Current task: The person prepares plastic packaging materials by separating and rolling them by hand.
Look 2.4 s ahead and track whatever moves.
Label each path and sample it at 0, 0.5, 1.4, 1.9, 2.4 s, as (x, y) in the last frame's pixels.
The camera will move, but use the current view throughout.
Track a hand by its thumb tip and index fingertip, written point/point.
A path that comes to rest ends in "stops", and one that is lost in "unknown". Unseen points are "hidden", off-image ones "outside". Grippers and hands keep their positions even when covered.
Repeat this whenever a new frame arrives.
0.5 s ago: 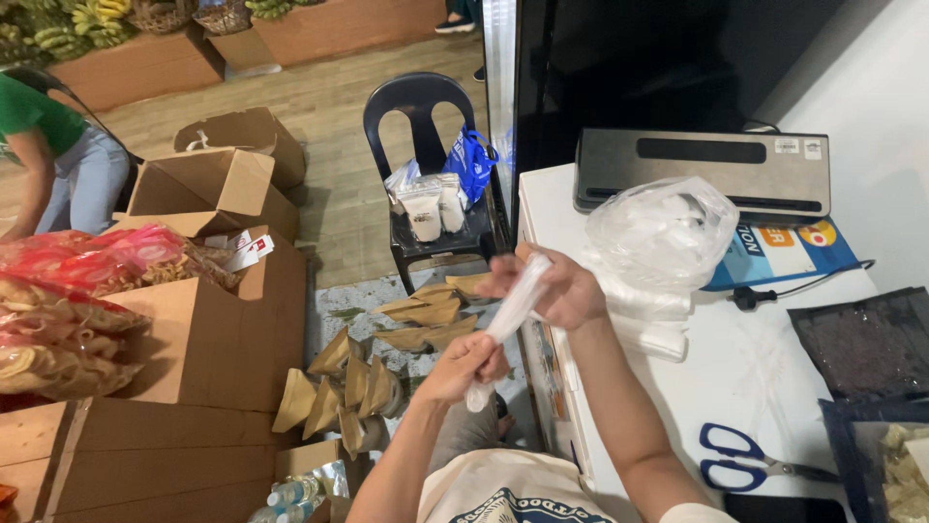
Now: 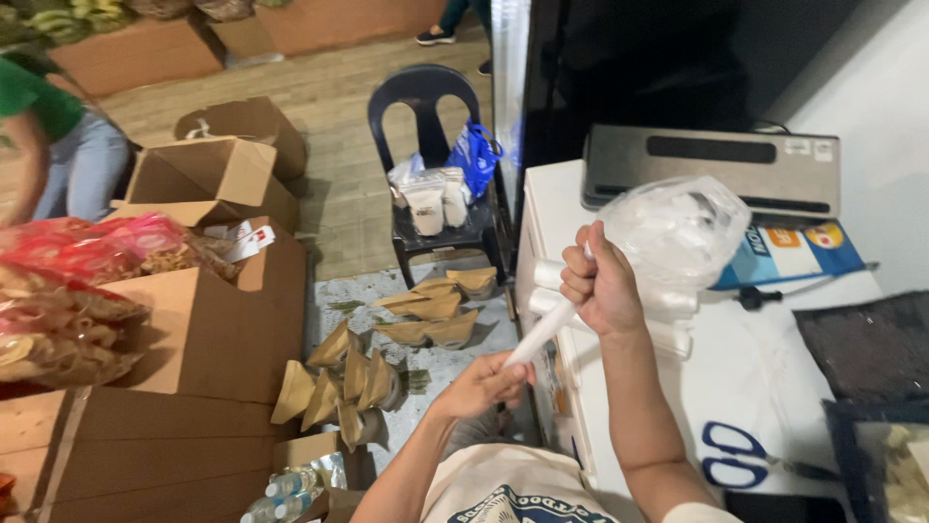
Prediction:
white plastic bag gathered into a strip: (546, 328) (529, 313) (547, 324) (481, 299) (515, 326)
left hand: (526, 377)/(530, 390) (558, 362)/(542, 302) (533, 361)/(539, 370) (453, 287)/(471, 280) (526, 350)/(506, 370)
right hand: (601, 232)/(599, 268) (523, 272)/(519, 268) (598, 234)/(584, 242) (473, 352)/(464, 358) (510, 296)/(491, 295)

